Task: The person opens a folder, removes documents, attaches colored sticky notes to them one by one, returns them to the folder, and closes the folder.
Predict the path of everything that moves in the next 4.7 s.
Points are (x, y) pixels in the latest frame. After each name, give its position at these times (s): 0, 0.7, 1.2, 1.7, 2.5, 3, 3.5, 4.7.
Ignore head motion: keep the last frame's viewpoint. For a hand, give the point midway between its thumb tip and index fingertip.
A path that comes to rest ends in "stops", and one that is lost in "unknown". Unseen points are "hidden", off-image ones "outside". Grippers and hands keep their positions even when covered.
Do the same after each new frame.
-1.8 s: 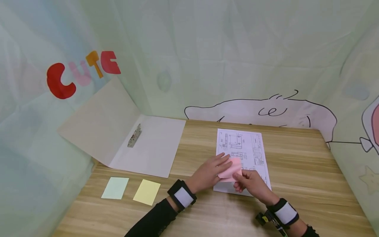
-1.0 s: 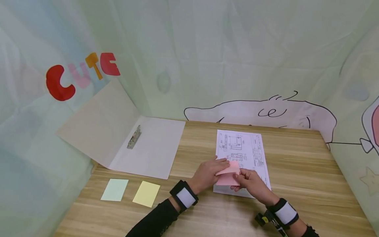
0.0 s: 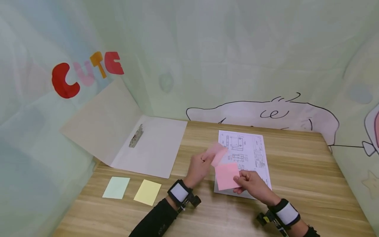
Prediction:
pink sticky note pad: (227, 176) (271, 149) (285, 146) (283, 146) stops
single pink sticky note: (217, 153) (219, 165) (220, 166) (220, 166) (224, 166) (233, 162) (241, 160) (232, 145)
left hand: (205, 158) (207, 166) (208, 166) (209, 167) (217, 167) (223, 162) (227, 160) (221, 150)
right hand: (226, 179) (266, 153) (282, 150) (283, 150) (278, 150) (237, 149) (227, 153) (227, 140)

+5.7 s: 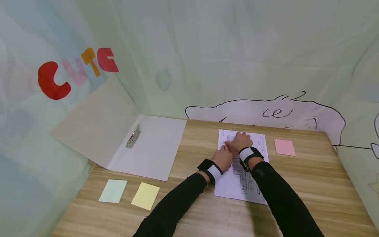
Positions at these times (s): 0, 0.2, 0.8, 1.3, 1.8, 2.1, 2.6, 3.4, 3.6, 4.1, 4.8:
yellow sticky note pad: (145, 196) (145, 196) (145, 196) (145, 196) (145, 196) (145, 196) (145, 196) (145, 196) (150, 198) (150, 198) (215, 186)
left hand: (222, 153) (221, 153) (221, 153) (226, 159) (224, 158) (220, 158) (190, 174) (149, 187) (147, 186) (150, 185) (205, 170)
right hand: (224, 139) (223, 138) (227, 139) (236, 143) (236, 147) (234, 151) (235, 165) (245, 172) (245, 172) (245, 175) (225, 186)

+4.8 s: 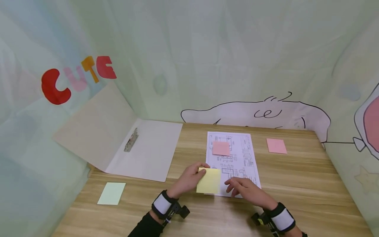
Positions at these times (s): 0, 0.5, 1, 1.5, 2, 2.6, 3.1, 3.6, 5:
yellow sticky note pad: (209, 181) (221, 179) (226, 180) (227, 188) (228, 194) (228, 190) (228, 189) (229, 189) (263, 163)
single yellow sticky note: hidden hidden hidden (230, 179) (231, 183) (232, 178) (226, 175) (218, 175) (217, 174)
left hand: (200, 168) (213, 167) (218, 179) (216, 181) (220, 181) (221, 177) (217, 178) (214, 173) (210, 171)
right hand: (220, 182) (216, 186) (220, 186) (221, 187) (221, 190) (220, 183) (222, 185) (224, 188) (257, 164)

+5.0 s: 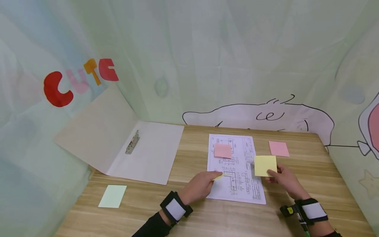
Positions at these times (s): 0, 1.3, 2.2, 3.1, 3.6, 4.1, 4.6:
yellow sticky note pad: (265, 166) (307, 152) stops
single yellow sticky note: (219, 177) (221, 179) (222, 183) (233, 187) (235, 189) (235, 182) (237, 183)
left hand: (212, 174) (214, 177) (213, 180) (221, 184) (221, 184) (220, 184) (223, 186)
right hand: (260, 167) (302, 157) (305, 156) (227, 175) (223, 181) (225, 175) (226, 175)

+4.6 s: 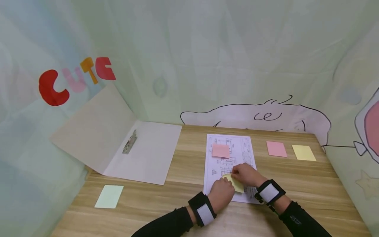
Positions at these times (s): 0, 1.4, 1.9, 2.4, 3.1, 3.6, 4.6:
left hand: (221, 186) (222, 188) (221, 187) (221, 187) (213, 192) (217, 190) (217, 178)
right hand: (224, 175) (221, 173) (226, 172) (235, 174) (240, 187) (243, 187) (243, 176)

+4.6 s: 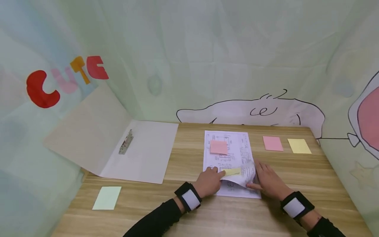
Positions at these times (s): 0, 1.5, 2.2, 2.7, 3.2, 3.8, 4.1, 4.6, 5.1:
technical drawing sheet: (229, 161) (185, 126) (181, 132) (180, 138) stops
stack of technical drawing sheets: (234, 191) (227, 178) (225, 183) (224, 186) stops
left hand: (215, 175) (156, 129) (149, 131) (146, 137) (145, 139) (141, 143) (128, 169) (112, 187) (109, 188)
right hand: (241, 172) (232, 188) (227, 192) (225, 192) (224, 193) (225, 187) (227, 183) (229, 180) (229, 179)

